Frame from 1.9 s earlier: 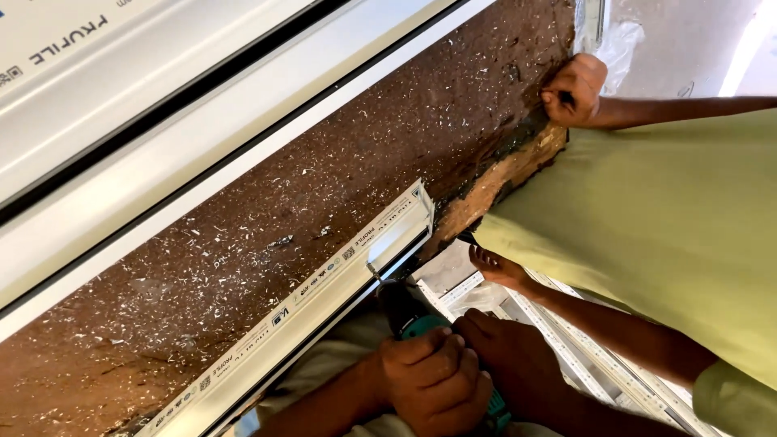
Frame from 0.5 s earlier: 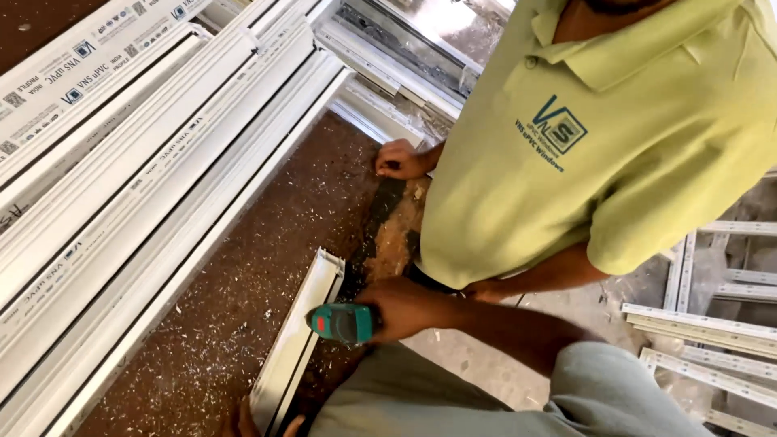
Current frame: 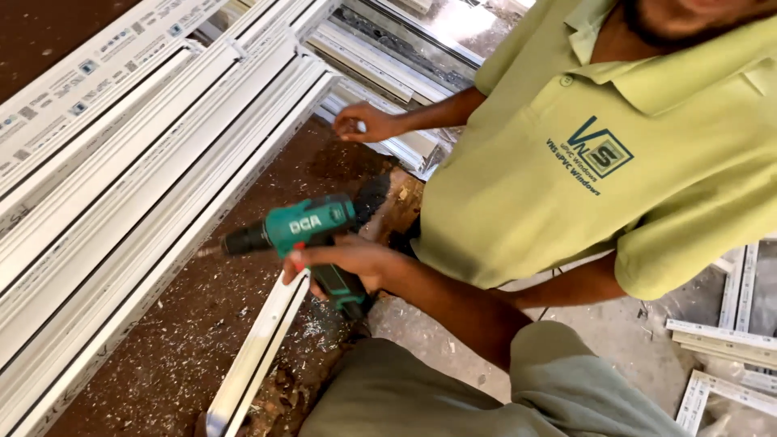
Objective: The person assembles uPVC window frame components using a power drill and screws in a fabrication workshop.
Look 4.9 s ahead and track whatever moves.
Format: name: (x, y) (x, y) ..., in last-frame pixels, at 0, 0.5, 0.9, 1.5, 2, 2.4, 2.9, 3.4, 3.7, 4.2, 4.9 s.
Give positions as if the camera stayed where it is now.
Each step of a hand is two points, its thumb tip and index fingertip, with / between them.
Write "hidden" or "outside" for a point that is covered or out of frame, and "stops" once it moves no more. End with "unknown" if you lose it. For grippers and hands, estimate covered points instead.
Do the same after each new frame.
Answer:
teal DCA cordless drill: (310, 228) (314, 234) (301, 250) (221, 237) (257, 291) (265, 287) (242, 295) stops
short white uPVC profile: (238, 336) (140, 335) (209, 278) (251, 254) (324, 252) (324, 252) (324, 252) (324, 252) (324, 252) (324, 252) hidden
right hand: (298, 257)/(293, 268) (304, 237)/(288, 261) (292, 270)/(288, 292) (276, 312)/(267, 298) (255, 338)/(240, 317) (241, 326)/(239, 309) outside outside outside outside outside

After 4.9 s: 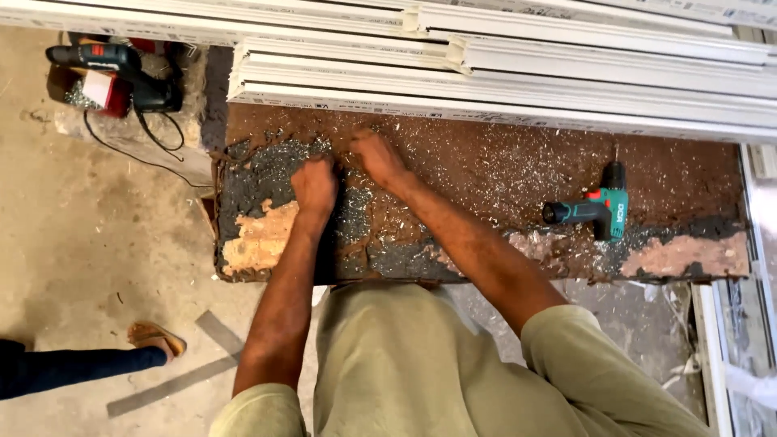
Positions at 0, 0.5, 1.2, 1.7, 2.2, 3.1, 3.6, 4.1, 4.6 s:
teal DCA cordless drill: (606, 210) (606, 210) (606, 210) (606, 210) (606, 210) (606, 210) (608, 245) (605, 257) (599, 257)
long white uPVC track profile: (522, 98) (522, 98) (522, 98) (522, 98) (522, 98) (469, 119) (460, 180) (502, 186) (518, 173)
medium white uPVC sash profile: (619, 69) (619, 69) (619, 69) (619, 69) (619, 69) (619, 69) (565, 145) (575, 134) (534, 126)
handful of small screws: (319, 175) (313, 157) (326, 152) (316, 155) (97, 125) hidden hidden hidden hidden
left hand: (336, 166)/(334, 165) (311, 143)/(321, 152) (338, 155)/(338, 154) (301, 137)/(318, 130) (61, 119)/(81, 122) (361, 135)/(365, 85) (371, 216)/(369, 168) (488, 154)/(500, 112) (501, 204)/(524, 150)
right hand: (361, 151)/(343, 147) (358, 143)/(356, 137) (358, 172)/(359, 165) (297, 156)/(289, 126) (415, 198)/(416, 185) (545, 207)/(586, 211) (546, 225)/(594, 234) (551, 233)/(578, 238) (549, 241)/(592, 244)

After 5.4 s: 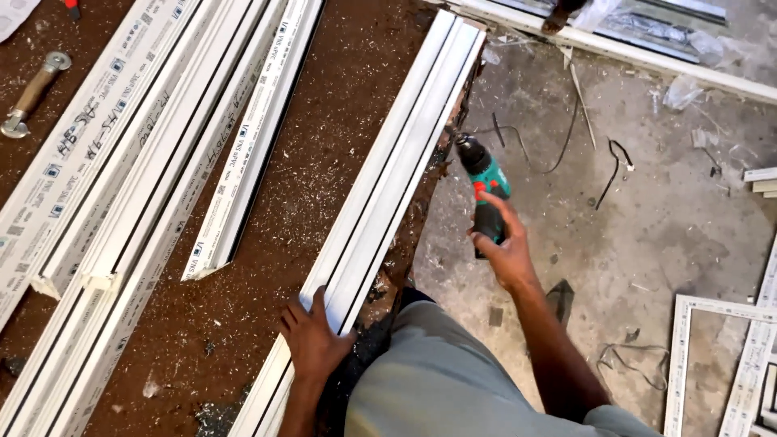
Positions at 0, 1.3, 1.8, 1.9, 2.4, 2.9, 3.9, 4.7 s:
teal DCA cordless drill: (488, 188) (201, 326) stops
long white uPVC track profile: (358, 225) (336, 268) (351, 297) (350, 302) (346, 314) (371, 285) (383, 229) (383, 229)
steel reinforcement bar: hidden hidden outside outside outside (303, 325) (261, 408) (336, 274)
left hand: (354, 330)/(318, 286) outside unknown
right hand: (475, 241)/(482, 199) (322, 419)/(256, 409) outside outside (333, 415)/(324, 407) (354, 363)/(345, 356) (326, 295)/(320, 287) (340, 299)/(324, 284)

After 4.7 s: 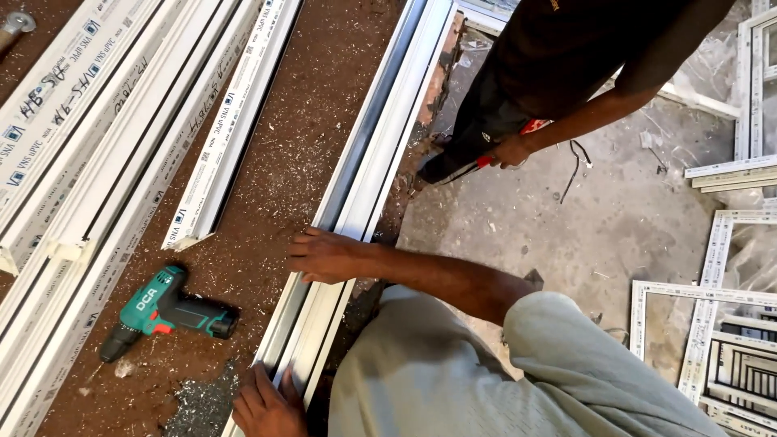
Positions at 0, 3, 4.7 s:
steel reinforcement bar: (328, 218) (450, 106) (301, 236)
right hand: (304, 280)/(288, 265) (334, 290)/(314, 274) (330, 328)/(321, 316)

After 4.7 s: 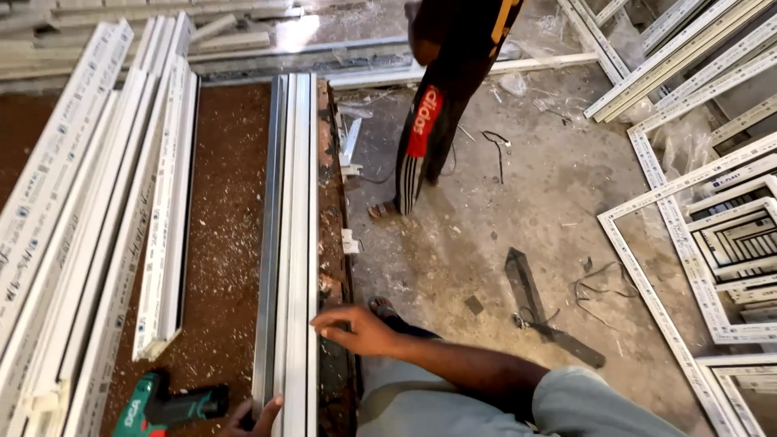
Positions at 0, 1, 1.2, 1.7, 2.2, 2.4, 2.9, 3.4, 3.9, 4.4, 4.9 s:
long white uPVC track profile: (297, 285) (297, 285) (297, 285) (297, 285) (297, 285) (297, 285) (297, 285) (297, 285) outside (270, 435) (294, 430)
steel reinforcement bar: (268, 261) (385, 254) (393, 253) (396, 284) (391, 360) (405, 362) outside outside outside outside outside
left hand: (280, 405)/(258, 417) outside outside outside outside outside outside outside outside outside outside
right hand: (324, 332)/(314, 326) (389, 322)/(391, 311) (408, 319)/(398, 313) (398, 371)/(400, 360) outside/(395, 429) outside outside outside outside outside outside

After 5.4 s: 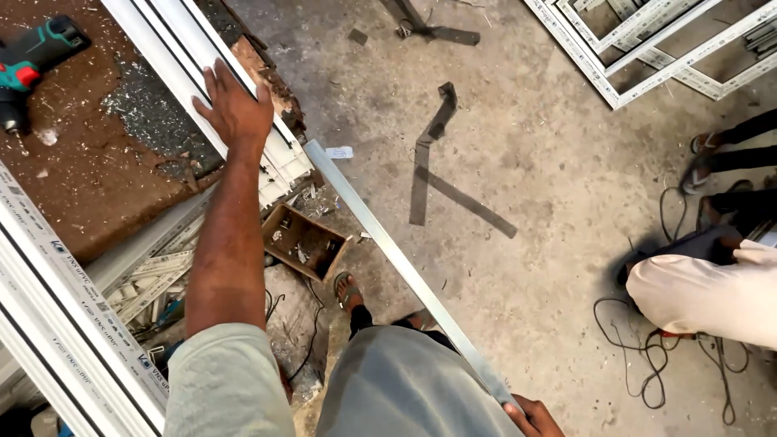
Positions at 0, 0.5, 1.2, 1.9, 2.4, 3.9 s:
long white uPVC track profile: (194, 61) (208, 77) (197, 55) (170, 28) (197, 60) (209, 77)
steel reinforcement bar: (413, 279) (390, 302) (389, 293) (387, 277) (371, 257) (314, 194)
left hand: (260, 85)/(217, 63) (266, 92)/(227, 71) (273, 89)/(228, 64) (270, 86)/(231, 70) (268, 93)/(232, 78) (277, 99)/(241, 82)
right hand: (506, 404)/(500, 395) (488, 424)/(481, 426) (482, 419)/(479, 419) (406, 301)/(407, 300) (359, 234)/(371, 220) (331, 184)/(339, 166)

